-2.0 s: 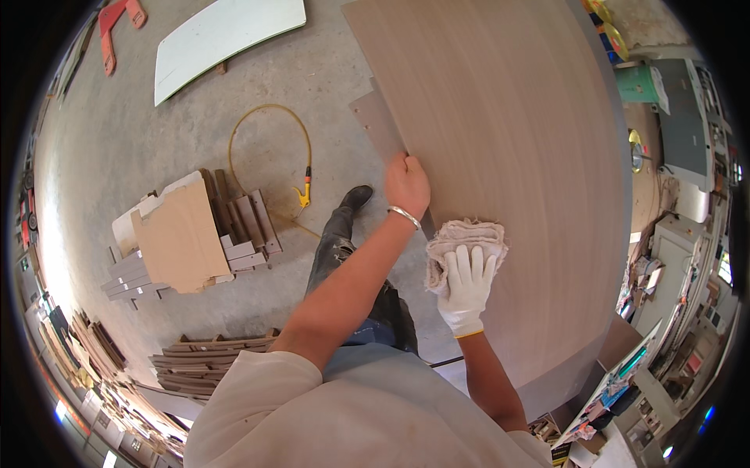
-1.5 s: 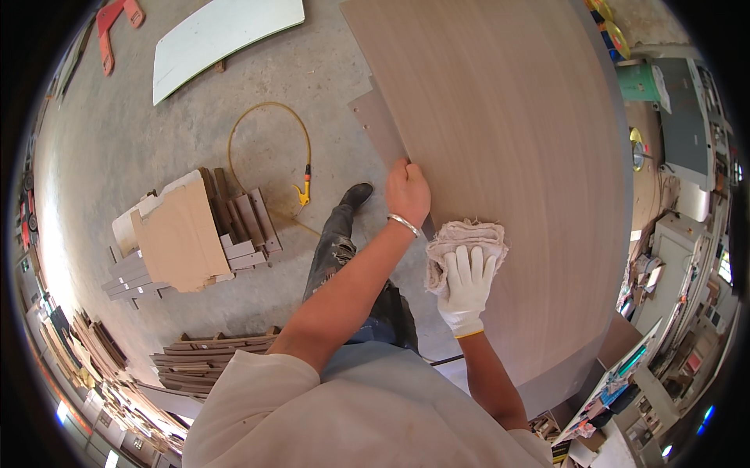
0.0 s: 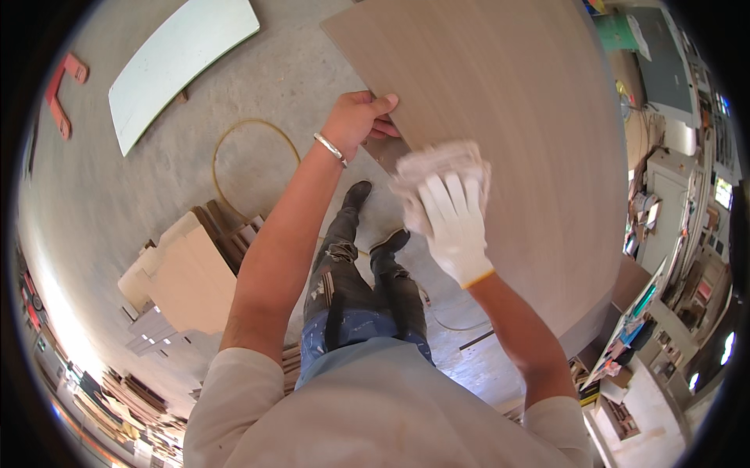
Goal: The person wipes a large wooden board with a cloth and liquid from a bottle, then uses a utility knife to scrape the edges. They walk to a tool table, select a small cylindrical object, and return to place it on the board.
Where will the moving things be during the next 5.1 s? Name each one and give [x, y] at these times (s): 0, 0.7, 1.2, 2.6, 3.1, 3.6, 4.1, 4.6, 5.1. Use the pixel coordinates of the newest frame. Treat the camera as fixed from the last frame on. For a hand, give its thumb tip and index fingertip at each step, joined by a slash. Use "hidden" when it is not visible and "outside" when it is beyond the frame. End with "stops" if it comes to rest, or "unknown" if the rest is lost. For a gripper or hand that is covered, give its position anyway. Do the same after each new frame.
off-white wiping cloth: [441, 178] [390, 83] [484, 291] [358, 121] [437, 145] [367, 156] [382, 104] [442, 195] [435, 185]
clear plastic bottle with green cap: hidden hidden hidden outside [517, 23] outside outside stops
left hand: [394, 98]/[394, 109] [346, 53]/[355, 65] [349, 99]/[355, 54] outside [462, 16]/[492, 34] outside outside [470, 68]/[497, 86] [470, 64]/[496, 82]
right hand: [426, 212]/[424, 189] [368, 121]/[361, 89] [467, 305]/[476, 288] [383, 185]/[368, 140] [446, 188]/[445, 148] [365, 217]/[387, 177] [343, 67]/[384, 99] [429, 182]/[431, 187] [411, 155]/[415, 155]

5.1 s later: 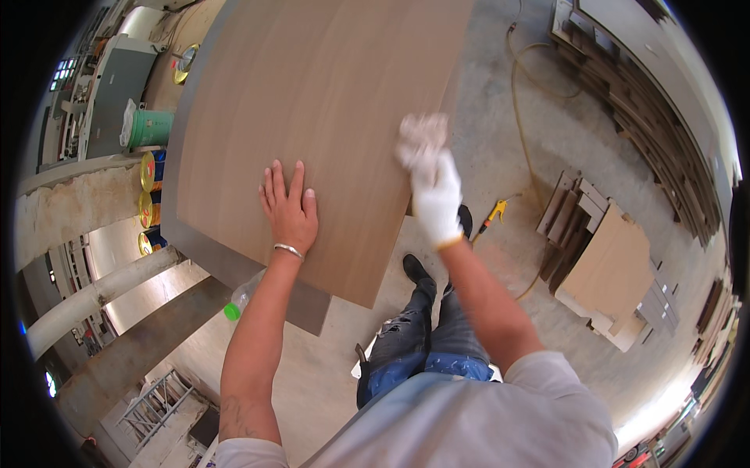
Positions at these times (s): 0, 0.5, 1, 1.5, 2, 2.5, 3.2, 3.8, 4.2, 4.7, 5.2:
off-white wiping cloth: [422, 139] [409, 181] [439, 96] [449, 75] [416, 168] [413, 181] [416, 328] [406, 217] [410, 213] [420, 179] [409, 223]
right hand: [416, 177]/[413, 173] [408, 192]/[408, 186] [436, 112]/[435, 103] [446, 88]/[446, 77] [416, 183]/[412, 168] [412, 204]/[411, 193] [421, 314]/[420, 303] [401, 231]/[397, 227] [403, 220]/[403, 212] [412, 195]/[418, 189] [402, 242]/[403, 233]

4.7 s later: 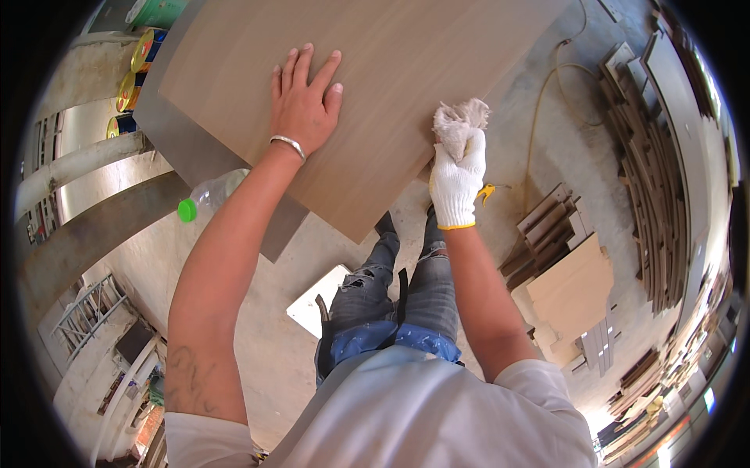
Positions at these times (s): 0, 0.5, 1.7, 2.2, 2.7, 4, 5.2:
off-white wiping cloth: [459, 123] [420, 167] [415, 274] [454, 258] [571, 200] [642, 78] [624, 15]
left hand: [336, 85]/[339, 55] [338, 82]/[341, 52] [352, 94]/[346, 58] [380, 237]/[388, 205] [417, 163]/[433, 121] [557, 0]/outside outside
right hand: [444, 135]/[452, 132] [413, 180]/[418, 170] [430, 257]/[429, 245] [470, 242]/[465, 225] [573, 201]/[558, 187] [631, 96]/[617, 89] [621, 36]/[623, 36]

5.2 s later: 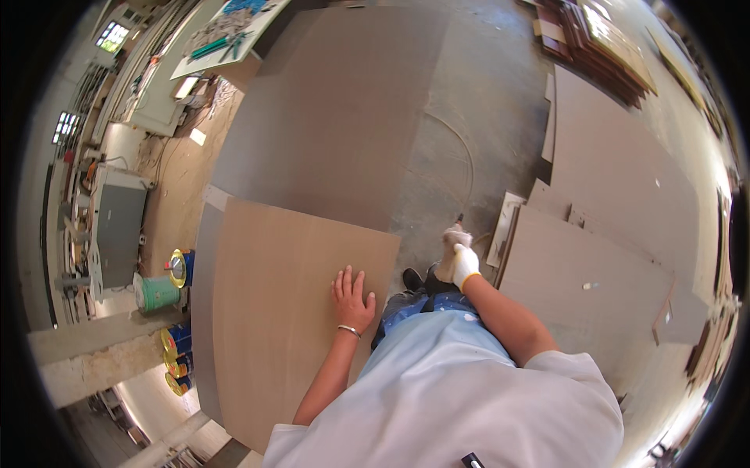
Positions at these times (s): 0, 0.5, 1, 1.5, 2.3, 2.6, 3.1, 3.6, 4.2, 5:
off-white wiping cloth: [452, 249] [366, 176] [366, 203] [372, 215] [360, 174] [324, 264] [308, 337] stops
slim dark utility knife: [355, 7] [355, 7] [355, 7] [335, 20] [360, 144] [294, 153] [297, 305] [314, 442] outside [340, 380]
left hand: [373, 294]/[362, 271] [369, 248]/[354, 233] [400, 219]/[378, 214] [415, 220]/[399, 230] [371, 174]/[362, 182] [335, 268]/[331, 278] [390, 339]/[383, 348] [367, 429]/[346, 436] outside [363, 370]/[359, 369]
right hand: [470, 245]/[474, 239] [380, 171]/[373, 176] [375, 47]/[369, 43] [346, 22]/[335, 22] [362, 147]/[354, 145] [310, 154]/[291, 153] [324, 283]/[309, 302] [300, 407]/[313, 420] [326, 449]/[346, 455] [341, 366]/[349, 369]

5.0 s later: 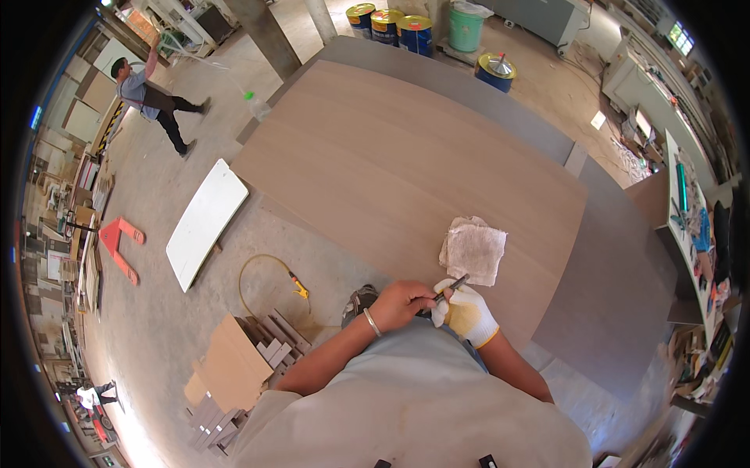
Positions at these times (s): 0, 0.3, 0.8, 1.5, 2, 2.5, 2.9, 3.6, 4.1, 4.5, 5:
off-white wiping cloth: [473, 250] [473, 250] [473, 250] [433, 211] [370, 193] [361, 187] [351, 176] stops
slim dark utility knife: [446, 291] [451, 251] [477, 297] [598, 375] [600, 361] [486, 297] [427, 288] [415, 276] [443, 300] [416, 297] [295, 246]
left hand: [433, 304]/[433, 298] [390, 261]/[396, 257] [411, 272]/[418, 266] [424, 239]/[432, 217] [367, 220]/[372, 199] [352, 217]/[360, 196] [339, 204]/[350, 187] [391, 268]/[394, 269] [414, 292]/[409, 299] [398, 298]/[393, 309] [311, 257]/[316, 269]
right hand: [451, 289]/[440, 291] [450, 258]/[443, 252] [466, 315]/[464, 286] [572, 372]/[570, 355] [553, 364]/[558, 336] [454, 307]/[463, 293] [412, 290]/[414, 284] [403, 276]/[400, 268] [419, 297]/[417, 290] [403, 300]/[398, 295] [315, 256]/[315, 251]

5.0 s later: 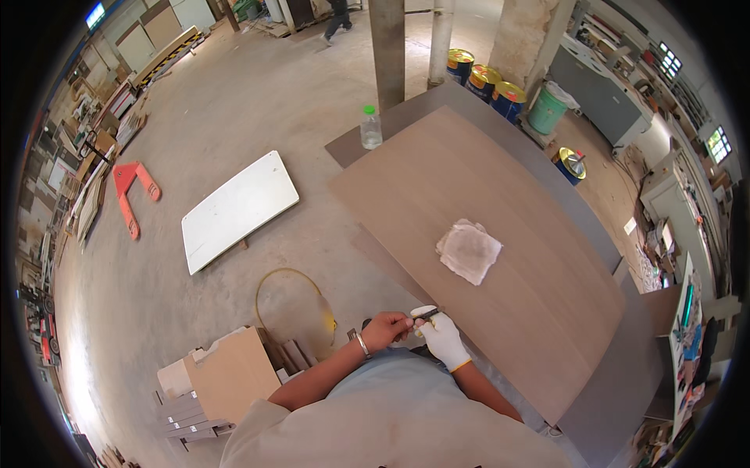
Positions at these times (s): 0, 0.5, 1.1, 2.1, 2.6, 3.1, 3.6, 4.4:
slim dark utility knife: [424, 316] [444, 236] [476, 137] [456, 110] [456, 109] [465, 103] [454, 111] [452, 109]
left hand: [410, 320]/[410, 331] [389, 260]/[386, 263] [492, 188]/[494, 189] [512, 214]/[517, 220] [511, 208]/[520, 214] [508, 201]/[517, 206] [520, 203]/[529, 204] [520, 199]/[523, 203]
right hand: [419, 321]/[416, 315] [435, 240]/[435, 231] [468, 139]/[470, 133] [452, 114]/[449, 110] [452, 114]/[449, 110] [461, 107]/[458, 106] [452, 114]/[453, 117] [453, 112]/[453, 113]

